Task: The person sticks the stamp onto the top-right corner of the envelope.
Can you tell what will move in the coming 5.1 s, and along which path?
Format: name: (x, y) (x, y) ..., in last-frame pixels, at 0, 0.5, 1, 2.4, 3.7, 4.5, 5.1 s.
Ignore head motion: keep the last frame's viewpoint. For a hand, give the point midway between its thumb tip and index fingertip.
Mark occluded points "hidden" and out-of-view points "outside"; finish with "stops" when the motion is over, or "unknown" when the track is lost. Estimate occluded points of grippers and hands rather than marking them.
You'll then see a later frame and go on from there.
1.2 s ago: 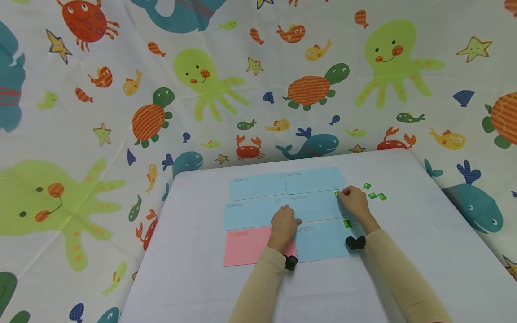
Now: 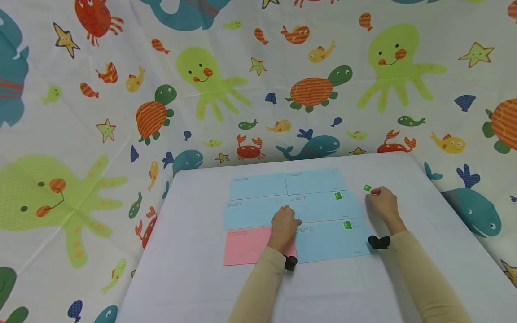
left hand: (292, 217) (292, 217) (293, 217) (272, 204) (230, 218) (230, 220) (232, 222)

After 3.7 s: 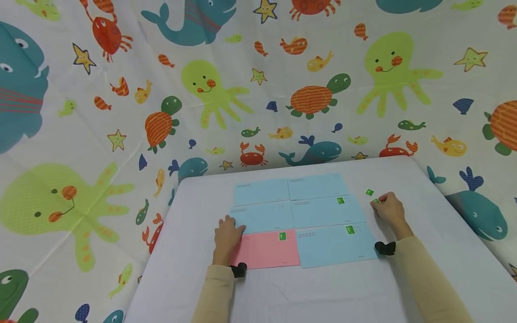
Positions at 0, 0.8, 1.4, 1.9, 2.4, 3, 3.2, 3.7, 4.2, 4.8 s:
green postage stamp: (377, 201) (379, 200) (379, 198) (379, 194) (364, 187) (327, 183) (315, 185) (294, 191) (278, 201) (275, 206)
right hand: (374, 203) (378, 202) (378, 200) (377, 194) (364, 187) (326, 184) (314, 185) (292, 192) (276, 200) (272, 205)

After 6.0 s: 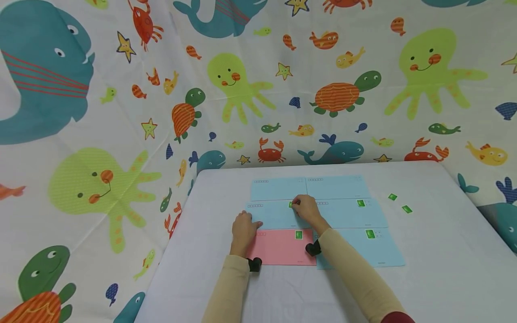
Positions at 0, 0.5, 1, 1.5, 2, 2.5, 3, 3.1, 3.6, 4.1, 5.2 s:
green postage stamp: (407, 209) (407, 209) (407, 209) (407, 209) (407, 209) (407, 209) (407, 209) (407, 209) (407, 209) (408, 209) (398, 200)
left hand: (252, 221) (252, 221) (252, 222) (252, 222) (252, 222) (252, 220) (274, 203) (281, 201) (302, 197) (308, 198) (307, 195)
right hand: (288, 206) (290, 205) (292, 203) (306, 195) (324, 191) (350, 191) (388, 197) (394, 199) (410, 211) (409, 212) (400, 200)

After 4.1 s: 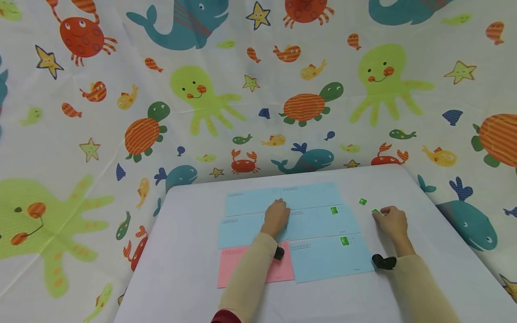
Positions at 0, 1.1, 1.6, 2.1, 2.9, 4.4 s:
green postage stamp: (376, 213) (367, 204) (348, 192) (327, 183) stops
right hand: (377, 215) (368, 204) (349, 192) (328, 183) (324, 185) (362, 187)

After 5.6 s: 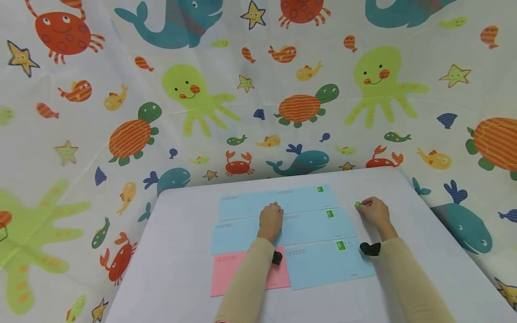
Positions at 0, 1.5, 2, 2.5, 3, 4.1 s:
green postage stamp: (358, 205) (357, 199) (332, 185) (303, 182) (280, 183) (262, 194)
left hand: (278, 211) (219, 213) stops
right hand: (358, 208) (357, 198) (331, 183) (302, 180) (279, 182) (261, 193)

